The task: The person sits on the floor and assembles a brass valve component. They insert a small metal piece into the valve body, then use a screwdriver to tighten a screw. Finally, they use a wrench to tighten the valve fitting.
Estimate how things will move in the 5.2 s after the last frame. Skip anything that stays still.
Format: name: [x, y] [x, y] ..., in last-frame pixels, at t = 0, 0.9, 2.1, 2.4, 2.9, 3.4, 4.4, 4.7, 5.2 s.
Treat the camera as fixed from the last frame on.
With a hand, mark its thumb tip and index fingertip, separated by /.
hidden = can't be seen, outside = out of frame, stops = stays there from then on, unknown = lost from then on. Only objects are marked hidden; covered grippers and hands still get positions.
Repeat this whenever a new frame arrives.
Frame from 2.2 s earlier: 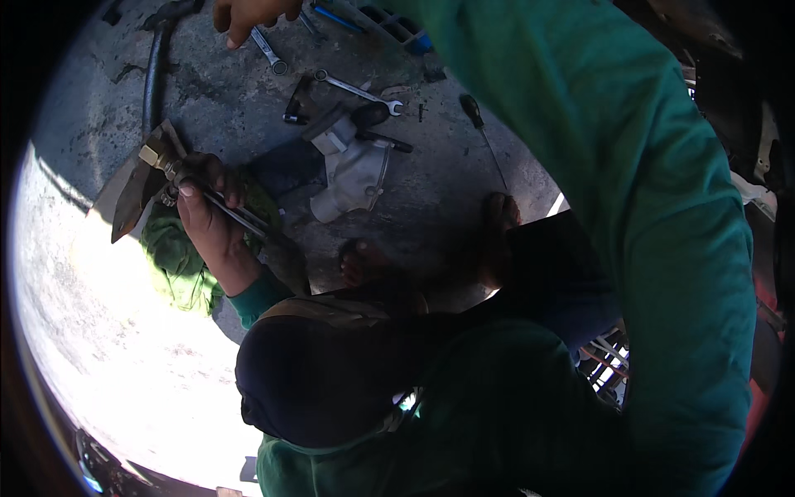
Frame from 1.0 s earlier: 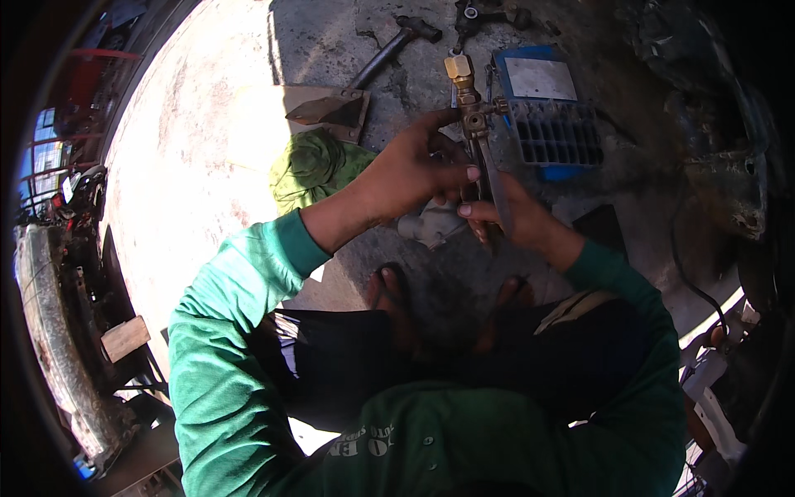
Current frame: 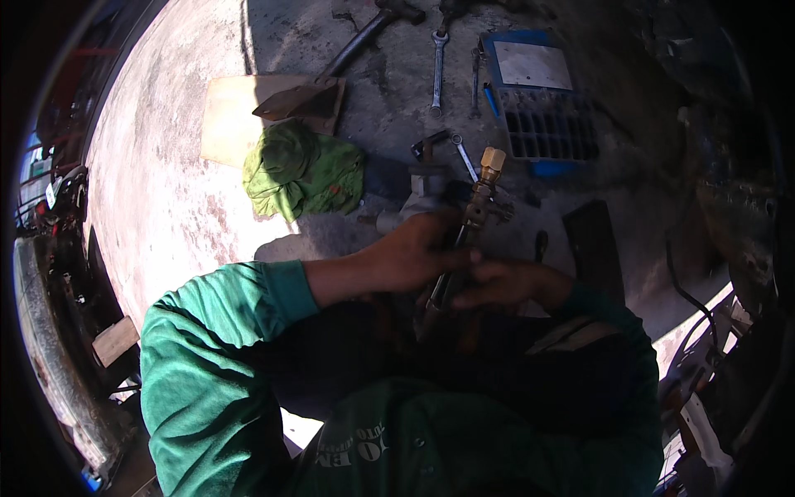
brass torch valve assembly with steel tubes: [470, 224] [470, 225] [467, 233] [459, 219] [429, 211] [431, 218] [430, 79] [395, 81] [413, 87]
left hand: [476, 260]/[471, 230] [475, 262]/[474, 226] [470, 275]/[466, 242] [469, 264]/[454, 242] [440, 229]/[420, 248] [446, 238]/[423, 252] [431, 87]/[462, 121] [402, 92]/[431, 120] [401, 104]/[435, 133]
right hand: [453, 306]/[428, 300] [452, 308]/[426, 300] [449, 320]/[427, 306] [439, 300]/[425, 295] [513, 214]/[507, 205] [510, 218]/[503, 208] [529, 33]/[496, 34] [498, 35]/[469, 33] [500, 56]/[475, 42]

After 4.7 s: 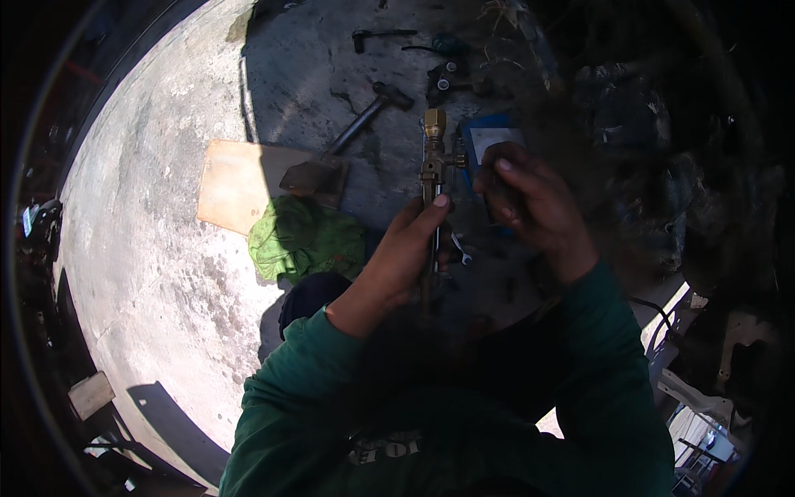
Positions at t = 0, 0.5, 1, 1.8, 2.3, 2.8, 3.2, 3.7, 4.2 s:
brass torch valve assembly with steel tubes: [432, 184] [444, 189] [444, 189] [452, 194] [456, 202] [461, 210] [480, 220] [491, 222] [492, 221]
left hand: [441, 194]/[453, 211] [440, 202]/[456, 219] [451, 212]/[453, 215] [476, 230]/[465, 214] [478, 242]/[464, 222] [478, 248]/[464, 210] [496, 260]/[483, 225] [497, 260]/[491, 223] [498, 260]/[494, 220]
right hand: [504, 163]/[486, 158] [508, 180]/[491, 167] [503, 199]/[490, 188] [506, 198]/[501, 183] [498, 216]/[496, 199] [495, 222]/[494, 174] [506, 247]/[488, 187] [518, 248]/[495, 197] [518, 246]/[497, 197]

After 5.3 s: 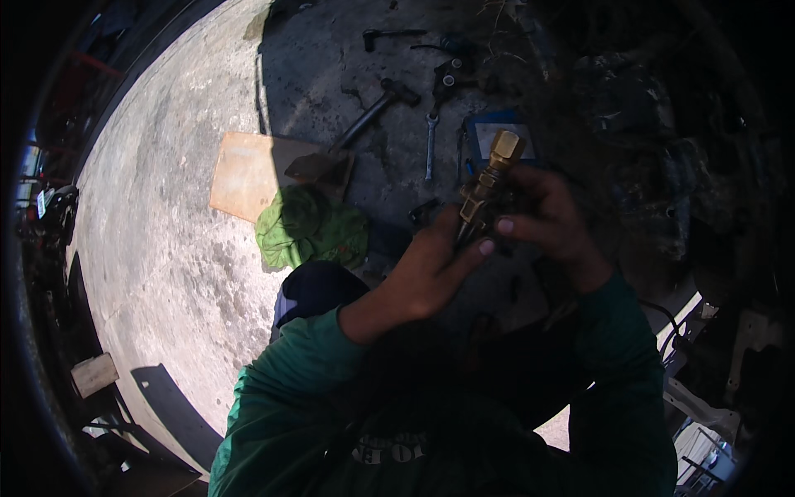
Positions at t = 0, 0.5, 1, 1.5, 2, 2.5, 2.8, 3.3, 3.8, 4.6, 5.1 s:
brass torch valve assembly with steel tubes: [475, 205] [474, 206] [472, 204] [460, 193] [457, 193] [452, 194] [452, 197] [456, 195] [460, 201] [454, 202] [462, 212]
left hand: [480, 246]/[481, 204] [479, 245]/[475, 208] [481, 240]/[476, 210] [477, 221]/[463, 205] [474, 226]/[452, 204] [468, 222]/[451, 211] [467, 237]/[446, 213] [472, 233]/[457, 208] [472, 241]/[459, 211] [445, 201]/[474, 221] [464, 221]/[475, 240]
right hand: [503, 225]/[481, 186] [498, 222]/[478, 186] [495, 216]/[476, 185] [487, 199]/[493, 182] [483, 199]/[490, 193] [486, 198]/[486, 188] [479, 199]/[482, 194] [479, 196]/[479, 191] [480, 204]/[482, 201] [478, 169]/[468, 172] [466, 196]/[462, 185]

